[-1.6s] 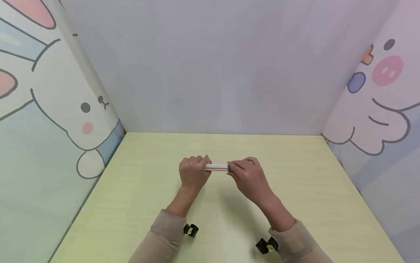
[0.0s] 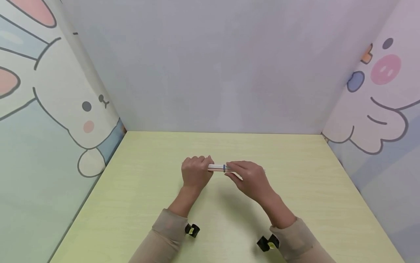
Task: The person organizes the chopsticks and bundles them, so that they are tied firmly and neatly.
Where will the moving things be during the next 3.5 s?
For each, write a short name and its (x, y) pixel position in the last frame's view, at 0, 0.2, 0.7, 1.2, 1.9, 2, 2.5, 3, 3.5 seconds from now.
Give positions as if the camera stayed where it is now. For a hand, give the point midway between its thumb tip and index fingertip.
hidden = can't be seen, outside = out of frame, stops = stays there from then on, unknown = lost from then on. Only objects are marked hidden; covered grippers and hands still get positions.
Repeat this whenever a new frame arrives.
bundle of white and pink chopsticks: (223, 168) (223, 168) (222, 168) (219, 165) (225, 163) (225, 164) (223, 161) stops
blue rubber band: (224, 168) (225, 168) (222, 168) (217, 165) (225, 163) (227, 164) (224, 161) stops
right hand: (227, 172) (225, 171) (225, 170) (235, 168) (246, 167) (247, 167) (251, 165) stops

